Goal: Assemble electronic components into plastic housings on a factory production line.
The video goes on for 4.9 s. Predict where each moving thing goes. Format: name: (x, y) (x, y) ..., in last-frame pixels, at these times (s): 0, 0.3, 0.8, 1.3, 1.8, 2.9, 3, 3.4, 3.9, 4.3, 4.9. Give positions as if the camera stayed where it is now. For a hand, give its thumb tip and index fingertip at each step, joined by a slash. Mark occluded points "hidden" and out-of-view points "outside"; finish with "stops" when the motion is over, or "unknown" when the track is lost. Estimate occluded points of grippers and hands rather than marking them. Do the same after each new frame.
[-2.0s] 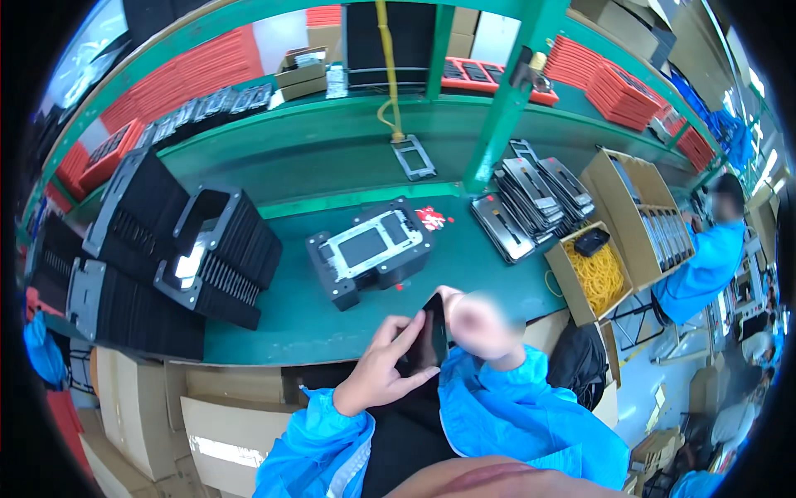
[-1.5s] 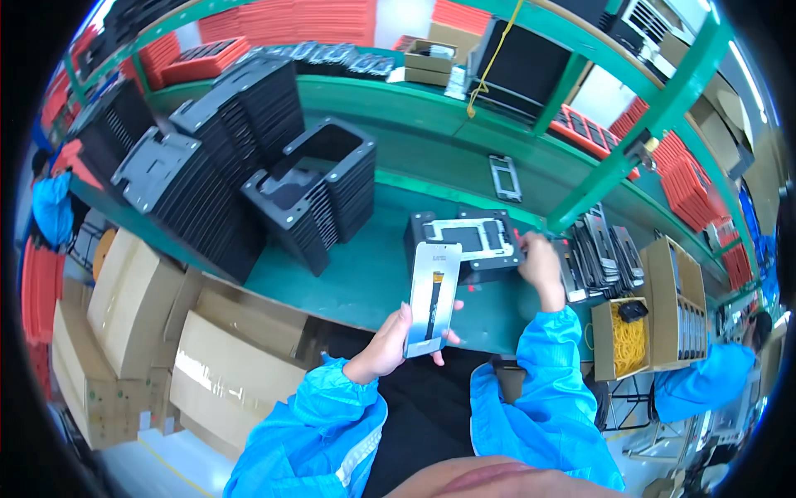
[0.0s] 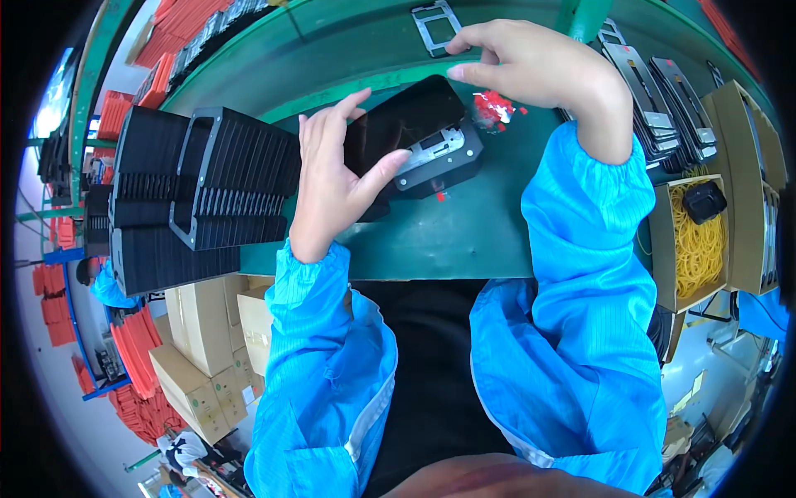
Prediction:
black phone screen with silver back: (403, 123) (416, 124) (405, 141) (402, 142) (395, 145) (391, 149) (393, 146) (355, 150) (188, 170) (191, 176) (190, 178)
black plastic fixture tray: (410, 149) (410, 149) (408, 146) (406, 145) (398, 149) (395, 152) (396, 149) (359, 154) (199, 170) stops
silver phone mid-frame: (438, 27) (438, 27) (438, 27) (438, 27) (438, 27) (438, 27) (438, 27) (438, 27) (438, 27) (364, 44) (414, 24)
thin metal pick on yellow cord: outside outside outside outside outside (379, 231) (378, 223) (338, 210) (292, 4) (291, 44) (291, 44)
left hand: (403, 158)/(366, 96) (416, 157)/(381, 98) (402, 175)/(368, 117) (401, 175)/(366, 127) (348, 180)/(331, 133) (362, 218)/(359, 166) (367, 217)/(359, 162) (348, 221)/(322, 164) (196, 225)/(170, 205) (195, 239)/(170, 217) (195, 227)/(168, 210)
right hand: (455, 68)/(455, 45) (451, 86)/(471, 83) (441, 119)/(479, 112) (441, 117)/(481, 112) (445, 118)/(483, 110) (395, 264)/(407, 254) (394, 257)/(412, 246) (377, 226)/(406, 214) outside/(353, 4) (367, 33)/(364, 26) (449, 18)/(460, 17)

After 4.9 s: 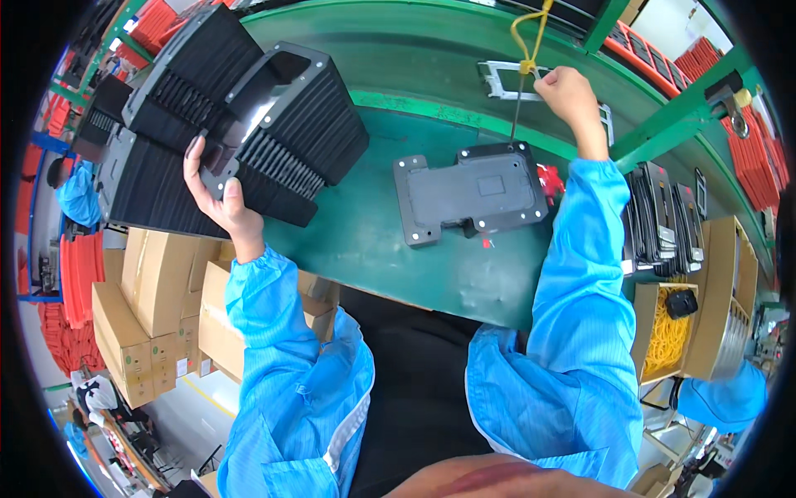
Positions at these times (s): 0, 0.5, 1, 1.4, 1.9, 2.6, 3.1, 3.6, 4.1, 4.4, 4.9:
black phone screen with silver back: hidden hidden hidden (656, 202) (498, 204) (493, 295) (433, 243) (442, 211) (454, 181) (483, 173) (480, 185)
black plastic fixture tray: (470, 192) (470, 192) (466, 191) (479, 198) (479, 198) (479, 198) (479, 198) (479, 198) (479, 198) (479, 198) (498, 199)
silver phone mid-frame: (514, 81) (455, 188) (472, 192) (497, 203) (497, 203) (497, 203) (497, 203) (497, 203) (497, 203) (497, 203) hidden
left hand: (231, 175)/(199, 140) (366, 228)/(355, 199) (440, 227)/(423, 198) (410, 265)/(408, 242) (480, 320)/(491, 216) (484, 338)/(497, 283) (393, 281)/(467, 248) (373, 219)/(465, 204) (439, 215)/(423, 126) (474, 203)/(467, 122) (467, 212)/(468, 127)
right hand: (538, 88)/(544, 90) (487, 190)/(501, 187) (492, 181)/(512, 111) (639, 203)/(657, 196) (533, 300)/(546, 269) (524, 283)/(518, 264) (559, 172)/(567, 174) (474, 289)/(435, 253) (553, 143)/(537, 136) (541, 149)/(520, 130) (518, 183)/(515, 130)

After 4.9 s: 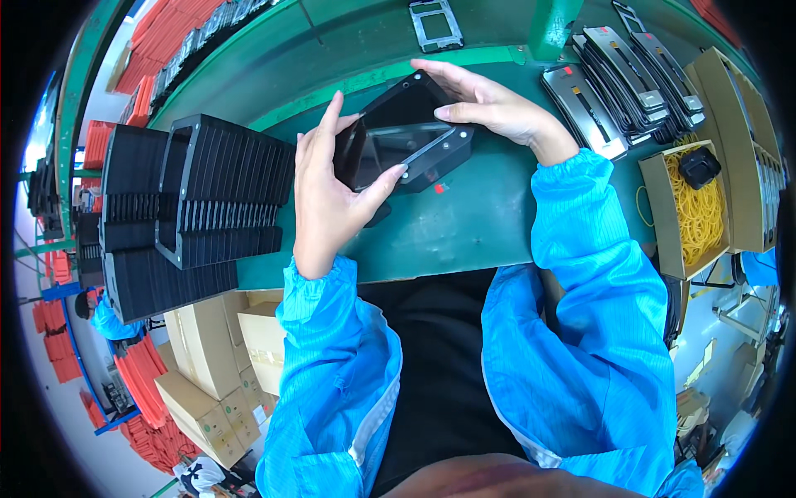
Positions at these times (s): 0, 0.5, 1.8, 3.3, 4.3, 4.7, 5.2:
black phone screen with silver back: (396, 137) (394, 137) (388, 151) (297, 159) (175, 190) (173, 186) (169, 187)
black plastic fixture tray: (398, 144) (397, 143) (379, 157) (271, 193) (180, 191) stops
silver phone mid-frame: (435, 24) (435, 24) (435, 24) (435, 24) (435, 24) (361, 48) (379, 118)
thin metal pick on yellow cord: (311, 22) (311, 22) hidden (329, 191) outside (299, 9) (299, 9)
left hand: (395, 170)/(342, 93) (398, 175)/(343, 99) (358, 198)/(344, 156) (318, 213)/(284, 160) (193, 236)/(162, 221) (190, 242)/(155, 223) (185, 234)/(147, 223)

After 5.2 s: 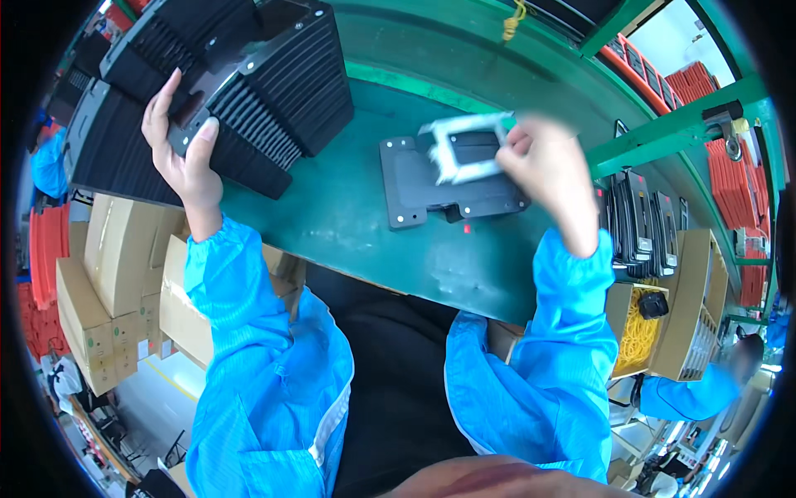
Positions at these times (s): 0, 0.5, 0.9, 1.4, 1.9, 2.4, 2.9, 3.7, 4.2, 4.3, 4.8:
black phone screen with silver back: (596, 229) (596, 229) (596, 229) (591, 220) (590, 223) (452, 285) (475, 321) (426, 245) (419, 216) (406, 196) (455, 169)
black plastic fixture tray: (245, 63) (230, 68) stops
silver phone mid-frame: (470, 147) (452, 177) (450, 174) (462, 176) stops
left hand: (208, 122)/(172, 78) (354, 235)/(348, 194) (447, 226)/(420, 178) (362, 301)/(362, 278) (450, 349)/(452, 345) (464, 354)/(478, 259) (451, 348)/(494, 305) (400, 269)/(439, 238) (356, 242)/(434, 221) (360, 241)/(418, 200) (428, 193)/(424, 108)
right hand: (510, 147)/(519, 142) (474, 184)/(493, 190) (460, 182)/(484, 186) (584, 242)/(594, 228) (587, 251)/(598, 236) (463, 334)/(464, 289) (510, 318)/(503, 304) (541, 179)/(547, 168) (482, 277)/(449, 254) (531, 212)/(506, 192) (563, 144)/(549, 139)

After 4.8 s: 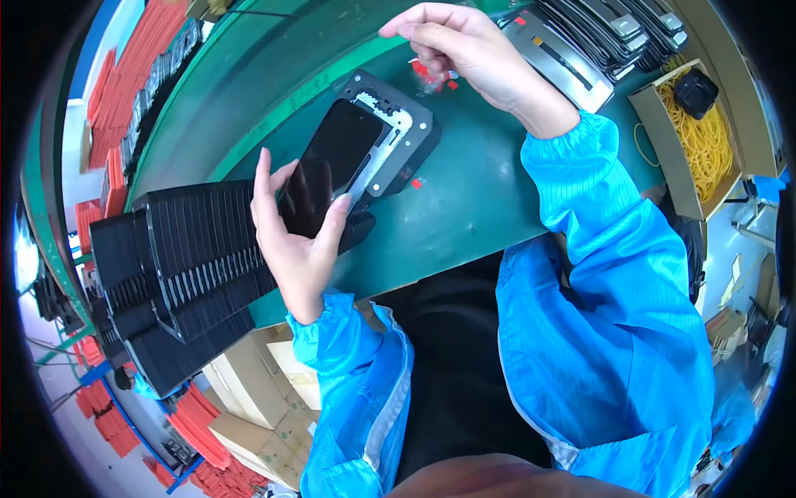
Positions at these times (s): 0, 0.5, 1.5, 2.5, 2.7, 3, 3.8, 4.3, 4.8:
black phone screen with silver back: (331, 166) (348, 130) (346, 156) (329, 170) (328, 174) (334, 169) (320, 188) (316, 202) (317, 185)
black plastic fixture tray: (376, 156) (376, 156) (367, 157) (363, 165) (361, 166) (361, 161) (368, 152) (365, 163) (353, 148)
thin metal pick on yellow cord: (188, 114) (188, 114) (188, 114) (188, 114) (188, 114) (188, 114) (188, 114) (188, 114) (246, 333)
left hand: (341, 199)/(264, 154) (363, 157)/(283, 119) (375, 187)/(296, 139) (343, 228)/(301, 188) (343, 228)/(302, 188) (337, 219)/(300, 186) (338, 218)/(312, 180) (338, 215)/(312, 180) (346, 207)/(314, 175)
right hand: (396, 27)/(382, 39) (380, 69)/(365, 62) (393, 110)/(372, 70) (405, 122)/(368, 92) (406, 122)/(367, 93) (407, 117)/(372, 89) (358, 59)/(323, 37) (205, 282)/(106, 270) (225, 472)/(227, 423)

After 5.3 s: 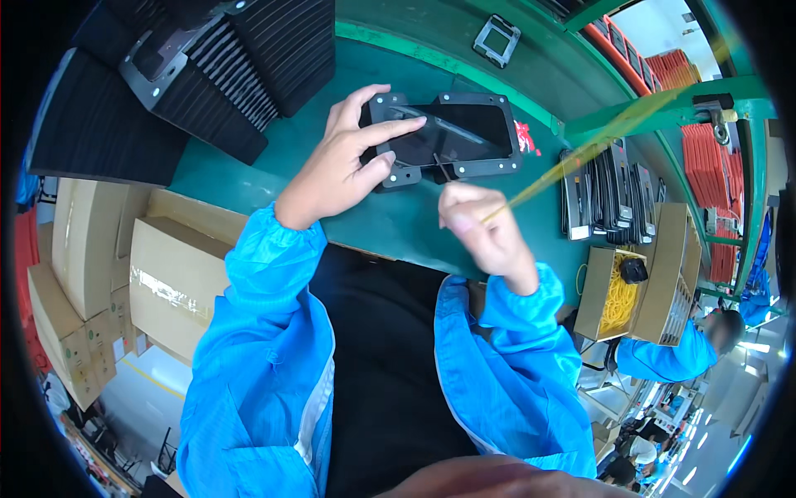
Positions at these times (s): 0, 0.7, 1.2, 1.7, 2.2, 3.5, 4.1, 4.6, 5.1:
black phone screen with silver back: (446, 134) (452, 135) (446, 117) (435, 111) outside (182, 24) stops
black phone screen with silver back: (575, 195) (575, 195) (575, 195) (575, 195) (575, 195) (575, 195) (575, 195) (575, 195) (567, 180)
black plastic fixture tray: (444, 138) (449, 138) (443, 123) (432, 119) (224, 6) (186, 32) stops
black plastic fixture tray: hidden hidden hidden hidden (446, 145) (425, 140) (430, 139) (435, 141) (448, 141)
silver phone mid-frame: (496, 40) (496, 40) (496, 40) (496, 40) (496, 40) (453, 29) (446, 137) (440, 136) (452, 136)
thin metal pick on yellow cord: (453, 187) (442, 199) (450, 170) (459, 167) (497, 166) outside stops
left hand: (394, 163)/(417, 122) (404, 193)/(423, 127) (402, 170)/(417, 110) (409, 174)/(415, 108) (194, 69)/(155, 5) (418, 198)/(396, 92) (414, 196)/(388, 92) (400, 198)/(410, 132) (343, 223)/(349, 173)
right hand: (460, 220)/(473, 236) (427, 231)/(440, 241) (473, 175)/(455, 217) (484, 168)/(471, 216) (552, 195)/(522, 226) (467, 19)/(471, 18) (480, 138)/(487, 133) (487, 142)/(491, 134) (558, 209)/(564, 188)

